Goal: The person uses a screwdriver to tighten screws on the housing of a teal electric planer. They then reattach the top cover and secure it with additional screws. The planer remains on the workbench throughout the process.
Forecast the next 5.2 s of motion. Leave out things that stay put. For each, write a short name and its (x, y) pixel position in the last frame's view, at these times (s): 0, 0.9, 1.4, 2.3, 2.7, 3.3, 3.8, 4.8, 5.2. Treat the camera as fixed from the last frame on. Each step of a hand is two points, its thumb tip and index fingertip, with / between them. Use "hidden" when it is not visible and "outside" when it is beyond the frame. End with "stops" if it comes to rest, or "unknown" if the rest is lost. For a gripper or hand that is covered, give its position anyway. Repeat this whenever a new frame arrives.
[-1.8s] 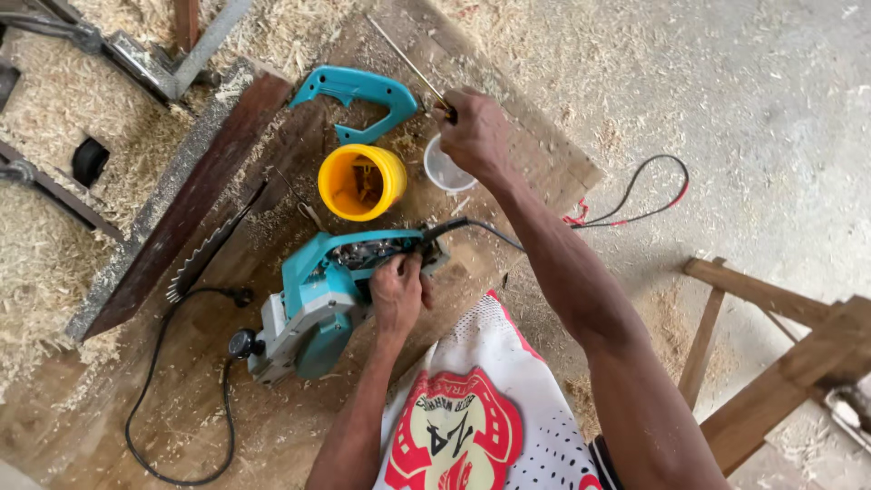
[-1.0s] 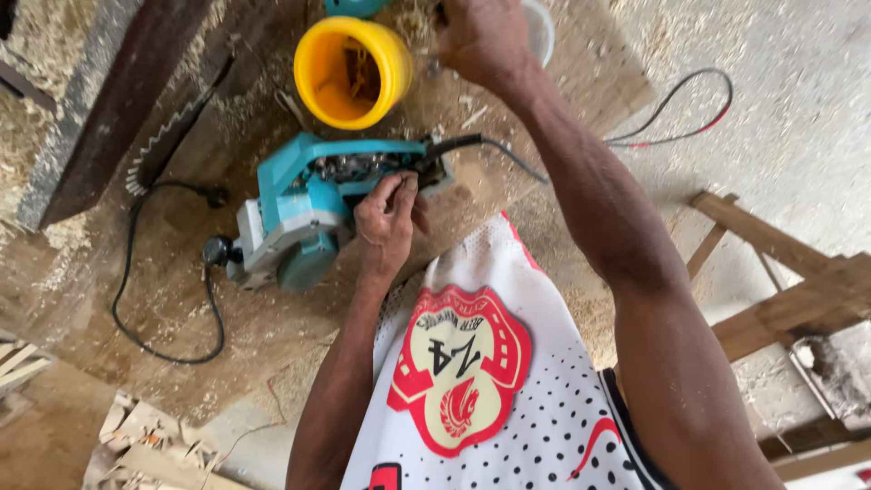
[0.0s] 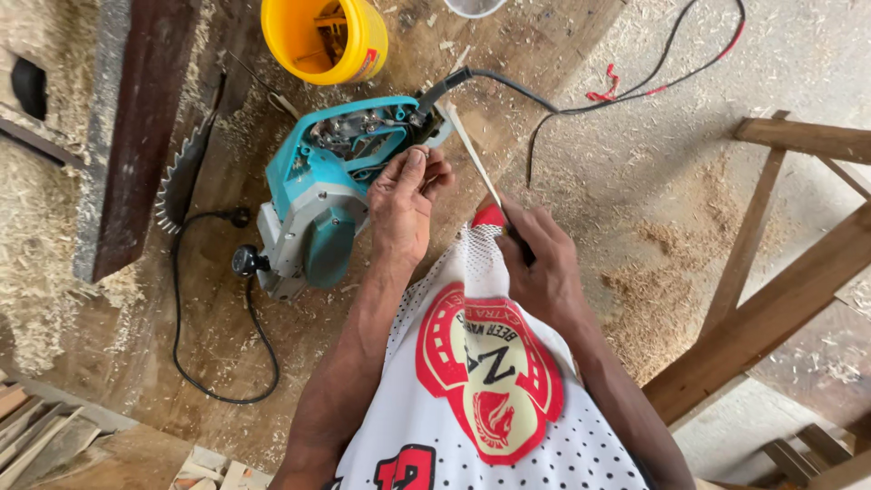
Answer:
long screwdriver with black and yellow handle: (490, 188) (491, 211) (494, 207) (483, 191) (476, 186) (469, 181) (479, 171) stops
left hand: (416, 158)/(426, 153) (429, 147)/(441, 146) (435, 148)/(444, 145) (435, 144)/(445, 132) (439, 143)/(449, 130) (438, 156)/(450, 151) (415, 148)/(409, 116) (432, 144)/(433, 124) (430, 142)/(432, 121)
right hand: (497, 237)/(504, 200) (516, 260)/(512, 229) (516, 256)/(512, 224) (499, 237)/(495, 203) (490, 233)/(490, 198) (487, 225)/(485, 194) (502, 211)/(497, 184) stops

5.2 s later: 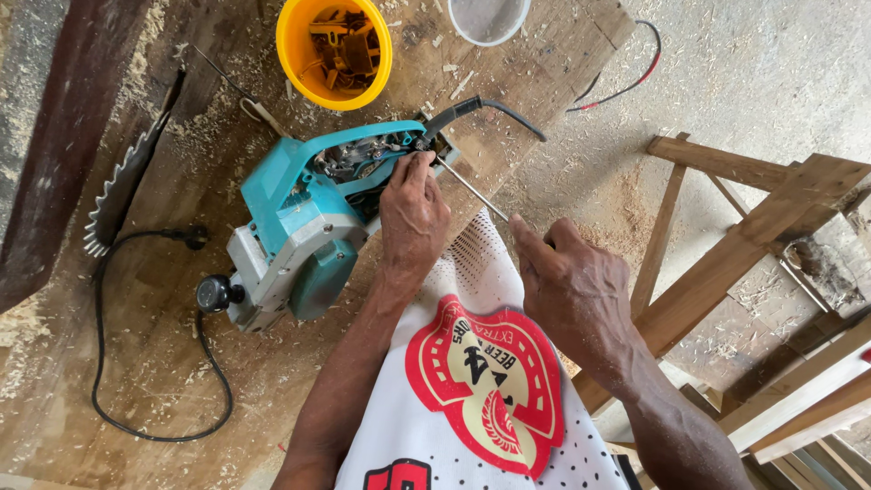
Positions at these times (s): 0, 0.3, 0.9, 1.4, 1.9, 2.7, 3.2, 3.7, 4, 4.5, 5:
long screwdriver with black and yellow handle: (495, 210) (495, 209) (490, 205) (494, 212) (484, 204) (476, 206) (472, 200) (479, 203) (475, 198) (478, 205) (472, 200)
teal electric planer: (316, 218) (316, 218) (317, 217) (344, 230) (346, 226) (346, 226) (346, 226) (337, 224) (337, 226) (346, 223) (346, 223)
left hand: (430, 173)/(432, 152) (430, 173)/(431, 151) (431, 173)/(432, 148) (444, 195)/(434, 166) (469, 192)/(476, 188) (464, 182)/(463, 183) (484, 194)/(475, 193) (420, 181)/(410, 142) (428, 179)/(419, 136) (454, 196)/(458, 193) (459, 178)/(455, 177)
right hand: (517, 256)/(511, 225) (515, 253)/(510, 222) (520, 255)/(507, 210) (508, 248)/(506, 228) (507, 230)/(502, 210) (504, 234)/(497, 218) (501, 214)/(485, 213) (501, 228)/(487, 212) (500, 218)/(486, 207) (499, 221)/(484, 220) (501, 217)/(487, 213)

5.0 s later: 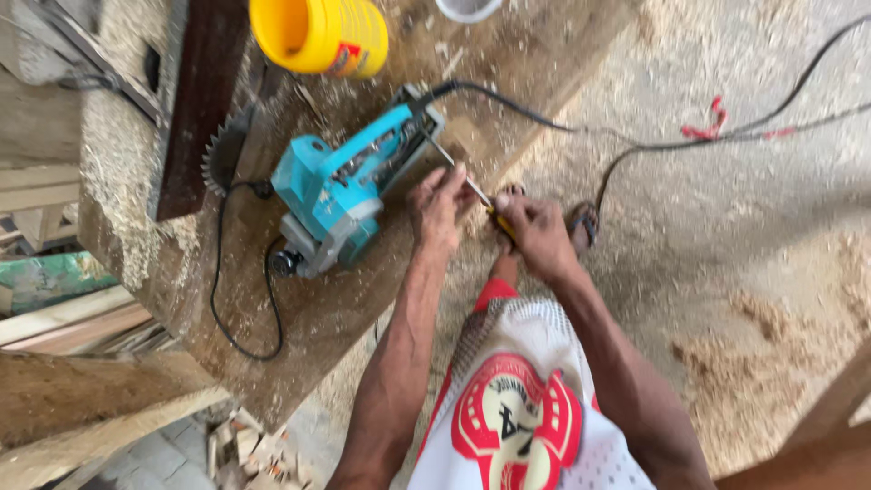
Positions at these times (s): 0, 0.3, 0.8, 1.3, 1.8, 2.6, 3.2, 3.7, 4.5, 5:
long screwdriver with black and yellow handle: (472, 185) (468, 183) (474, 182) (474, 184) (476, 177) (471, 184) (467, 182) (445, 180) (404, 112) (415, 107)
left hand: (462, 161)/(464, 162) (462, 158)/(466, 167) (428, 167)/(424, 158) (393, 120)/(387, 106) (396, 113)/(390, 116) (401, 111)/(396, 112) (370, 165)/(378, 110) (374, 157)/(377, 111) (358, 157)/(367, 116) (358, 155)/(365, 116)
right hand: (501, 207)/(494, 204) (499, 197)/(491, 204) (492, 208)/(490, 190) (492, 206)/(490, 188) (489, 200)/(487, 185) (486, 200)/(479, 187) (485, 199)/(472, 190) (452, 223)/(453, 205) (378, 155)/(390, 144) (377, 150)/(394, 137)

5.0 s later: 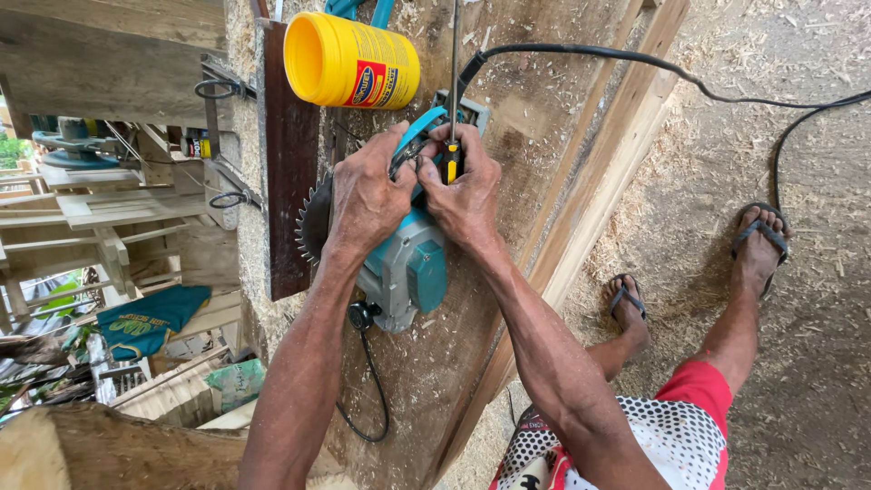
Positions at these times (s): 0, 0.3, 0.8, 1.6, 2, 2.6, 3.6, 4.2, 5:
long screwdriver with black and yellow handle: (453, 93) (451, 88) (451, 72) (469, 90) (459, 82) (477, 205) (476, 212) (491, 153) (482, 127)
teal electric planer: (406, 231) (407, 228) (400, 230) (408, 225) (408, 225) (413, 219) (416, 216) (419, 219) (401, 220)
right hand: (424, 157)/(438, 135) (427, 156)/(436, 131) (426, 141)/(434, 125) (436, 140)/(438, 131) (430, 145)/(433, 140) (498, 255)/(495, 201) (515, 268)/(488, 219) (498, 212)/(504, 206) (428, 162)/(428, 168)

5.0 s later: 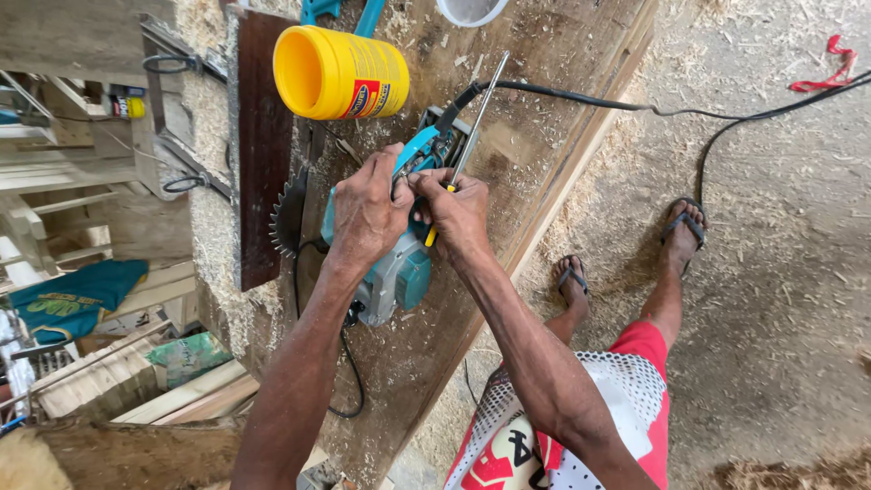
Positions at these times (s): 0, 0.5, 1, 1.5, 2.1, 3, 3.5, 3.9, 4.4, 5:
long screwdriver with black and yellow handle: (467, 147) (473, 147) (475, 144) (472, 138) (468, 146) (467, 239) (464, 233) (469, 236) (473, 233) (477, 229)
right hand: (416, 177)/(415, 182) (419, 177)/(419, 185) (420, 181)/(418, 185) (419, 168)/(422, 178) (425, 175)/(429, 182) (495, 276)/(485, 248) (488, 276)/(479, 248) (494, 255)/(479, 238) (495, 256)/(493, 249) (491, 250)/(511, 248)

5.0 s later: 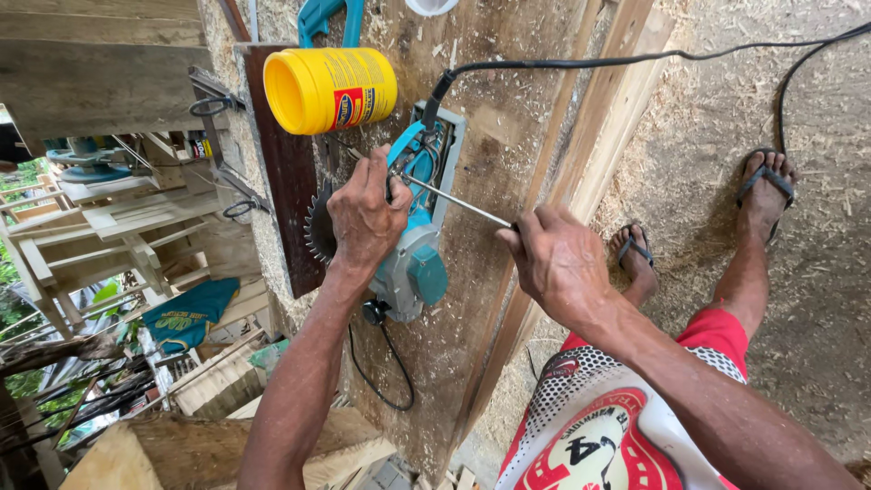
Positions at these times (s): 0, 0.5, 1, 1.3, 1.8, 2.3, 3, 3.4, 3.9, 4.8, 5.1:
long screwdriver with black and yellow handle: (487, 215) (438, 138) (397, 127) (398, 115) (404, 109) (424, 115) (428, 102) (413, 111) (487, 188) hidden hidden
teal electric planer: (406, 231) (406, 235) (404, 238) (404, 237) (404, 233) (404, 232) (402, 230) (403, 230) (407, 230) (426, 159) (432, 137)
left hand: (391, 182)/(385, 145) (391, 180)/(384, 144) (395, 179)/(385, 142) (394, 180)/(385, 141) (394, 180)/(384, 143) (394, 180)/(386, 144) (396, 182)/(387, 144) (395, 182)/(389, 147) (390, 181)/(391, 148) (458, 186)/(457, 173) (461, 178)/(461, 166)
right hand: (504, 235)/(526, 230) (455, 184)/(443, 178) (416, 173)/(416, 167) (414, 172)/(419, 168) (413, 173)/(417, 167) (414, 170)/(412, 165) (416, 171)/(416, 175) (414, 177)/(417, 183) (493, 238)/(470, 196) unknown

